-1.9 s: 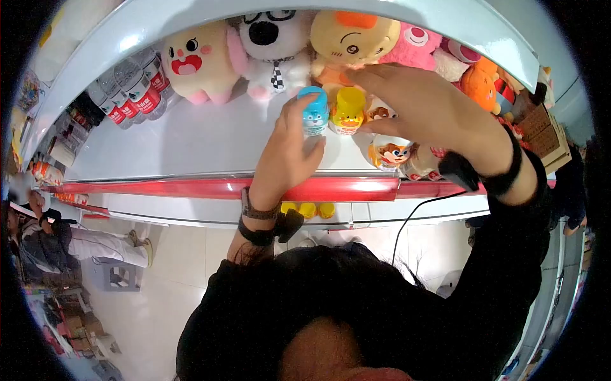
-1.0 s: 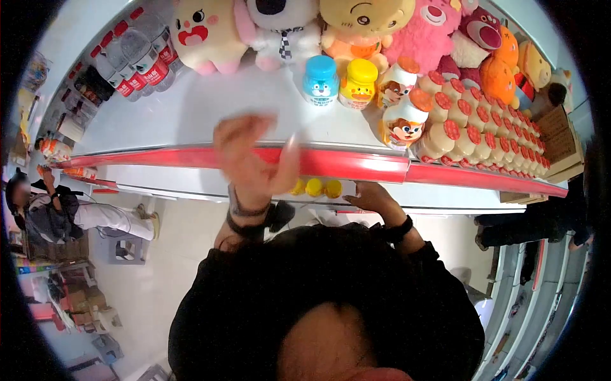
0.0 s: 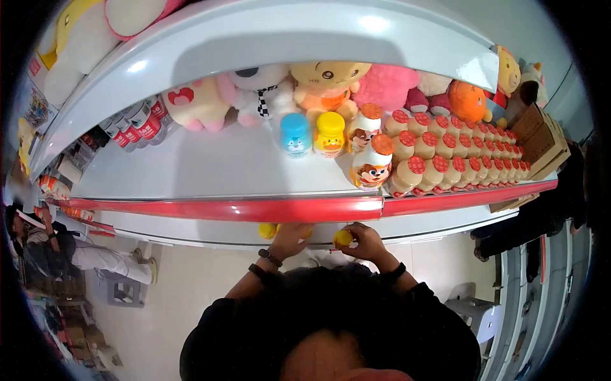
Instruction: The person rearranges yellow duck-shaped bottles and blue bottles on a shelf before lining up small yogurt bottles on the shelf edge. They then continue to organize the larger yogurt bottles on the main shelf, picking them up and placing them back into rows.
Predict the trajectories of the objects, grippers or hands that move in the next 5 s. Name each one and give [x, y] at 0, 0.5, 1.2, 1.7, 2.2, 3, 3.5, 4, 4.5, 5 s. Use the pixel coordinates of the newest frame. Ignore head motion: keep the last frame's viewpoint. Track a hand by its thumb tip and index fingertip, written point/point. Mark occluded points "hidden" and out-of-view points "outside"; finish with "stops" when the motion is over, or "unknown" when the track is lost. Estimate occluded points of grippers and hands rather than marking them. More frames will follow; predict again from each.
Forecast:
yellow duck bottle: [343, 238] [360, 251] [331, 202] [329, 177] [330, 171] [330, 166] stops
yellow duck bottle: [305, 232] [306, 230] [292, 245] [267, 252] [262, 215] [289, 165] stops
left hand: [310, 239]/[313, 224] [311, 234]/[308, 217] [303, 256]/[295, 235] [284, 268]/[274, 237] [283, 228]/[251, 182] [311, 170]/[284, 139] [287, 182]/[272, 160] [293, 185]/[277, 166] stops
right hand: [342, 246]/[345, 232] [361, 264]/[359, 241] [342, 229]/[341, 202] [340, 197]/[339, 165] [339, 184]/[339, 149] [342, 195]/[337, 178] [366, 214]/[365, 209] [355, 194]/[347, 176] [343, 179]/[337, 156] [336, 170]/[338, 153]

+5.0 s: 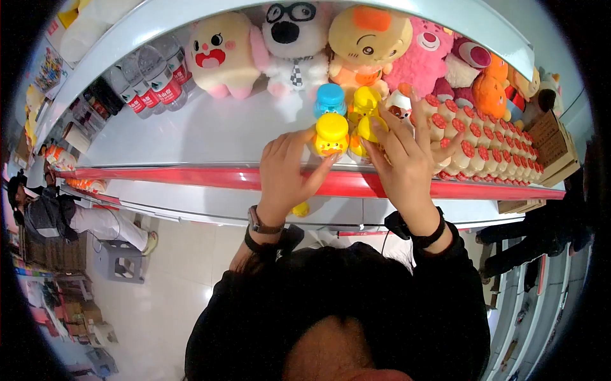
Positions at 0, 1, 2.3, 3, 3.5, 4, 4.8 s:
yellow duck bottle: [301, 209] [301, 209] [302, 207] [300, 215] [293, 130] stops
yellow duck bottle: [293, 198] [293, 198] [293, 198] [293, 198] [293, 198] [293, 198] [282, 205]
left hand: [330, 158]/[315, 131] [332, 158]/[314, 129] [305, 213]/[302, 199] [301, 229]/[287, 188] [299, 137]/[284, 111] [257, 156]/[243, 144] [290, 210]/[277, 199]
right hand: [374, 142]/[379, 124] [376, 147]/[378, 125] [360, 230]/[362, 226] [355, 231]/[356, 227] [359, 235]/[358, 231] [354, 233]/[353, 229] [350, 232]/[350, 228]

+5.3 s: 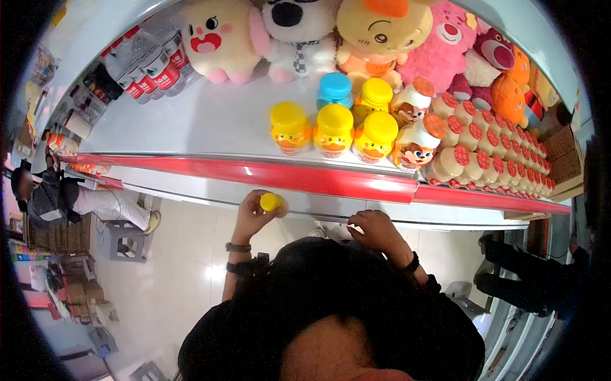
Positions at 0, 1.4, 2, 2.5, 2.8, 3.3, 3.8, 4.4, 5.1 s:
yellow duck bottle: [273, 203] [249, 125] stops
blue cartoon bottle: hidden hidden hidden hidden [330, 199] [385, 228] [383, 228] [361, 239] [354, 227]
blue cartoon bottle: hidden hidden hidden hidden hidden hidden [285, 216] [203, 180] [249, 71]
left hand: [280, 211]/[271, 195] [247, 124]/[244, 105] [210, 197]/[228, 198] [289, 184]/[280, 184] [292, 185]/[285, 177] [290, 179]/[285, 175] [300, 216]/[289, 209] [212, 181]/[184, 170] [266, 65]/[256, 56]
right hand: [352, 229]/[352, 226] [350, 228]/[349, 222] [323, 206]/[324, 192] [300, 188]/[303, 174] [330, 204]/[329, 188] [385, 235]/[391, 221] [383, 238]/[386, 221] [364, 250]/[359, 231] [353, 236]/[355, 217]

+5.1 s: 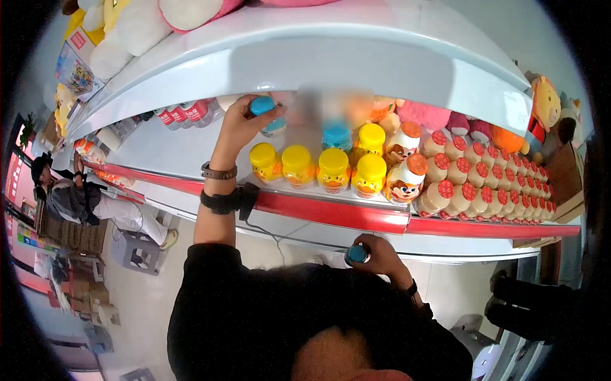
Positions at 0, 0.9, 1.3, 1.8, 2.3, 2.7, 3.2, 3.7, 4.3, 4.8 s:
blue cartoon bottle: [356, 255] [368, 268] [302, 138] [299, 124] [302, 133] stops
blue cartoon bottle: [267, 114] [275, 128] stops
left hand: [280, 112]/[273, 103] [249, 117]/[263, 110] [260, 131]/[275, 117] [260, 135]/[273, 120] [261, 142]/[272, 124] [243, 124]/[252, 109] [209, 134]/[225, 136] [295, 185]/[288, 184] [423, 226]/[425, 209] [436, 214]/[439, 183]
right hand: [353, 263]/[357, 246] [363, 290]/[365, 264] [312, 163]/[290, 126] [299, 132]/[297, 107] [294, 144]/[302, 120] [302, 151]/[306, 124] [505, 261]/[491, 271] [519, 230]/[508, 235] [480, 271]/[466, 265] [472, 276]/[463, 272]

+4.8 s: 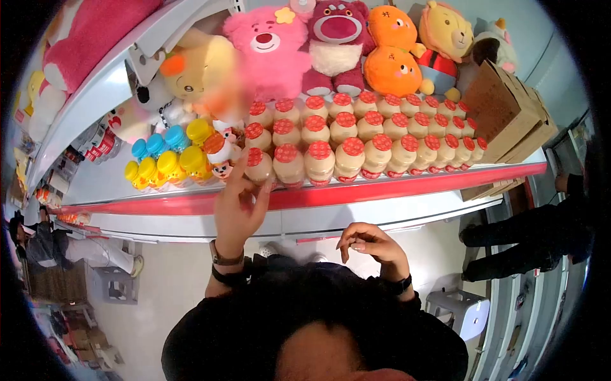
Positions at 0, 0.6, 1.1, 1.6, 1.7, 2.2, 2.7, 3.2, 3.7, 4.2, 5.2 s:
red-capped yogurt bottle: [258, 166] [258, 168] [256, 167] [257, 174] [257, 177] [257, 198] [290, 246] [290, 218] stops
left hand: [266, 186]/[247, 154] [269, 184]/[250, 155] [266, 184]/[242, 150] [273, 184]/[246, 159] [273, 187]/[248, 164] [269, 201]/[252, 186] [300, 255]/[292, 237] [299, 224]/[291, 212] [293, 224]/[290, 213] [297, 225]/[286, 207] [305, 236]/[289, 206]
right hand: [354, 248]/[342, 244] [351, 225]/[349, 234] [337, 234]/[335, 241] [331, 232]/[329, 240] [329, 234]/[327, 241] [325, 247]/[324, 254] [317, 238]/[315, 242] [322, 251]/[320, 252] [328, 250]/[328, 250] [322, 257]/[322, 256] [316, 263]/[316, 262]

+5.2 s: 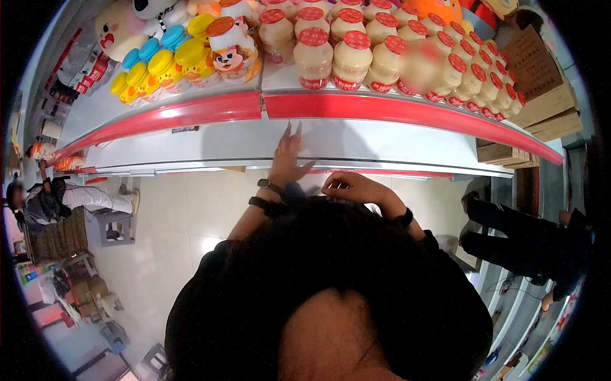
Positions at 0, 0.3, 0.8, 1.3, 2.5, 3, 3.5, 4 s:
left hand: [314, 161]/[300, 124] [314, 163]/[301, 125] [309, 159]/[294, 123] [306, 162]/[297, 126] [301, 161]/[288, 125] stops
right hand: [326, 192]/[325, 191] [327, 190]/[329, 189] [318, 184]/[318, 182] [339, 169]/[317, 144] [311, 75]/[312, 43] [308, 74]/[308, 48] [307, 75]/[308, 48] [308, 76]/[304, 41]

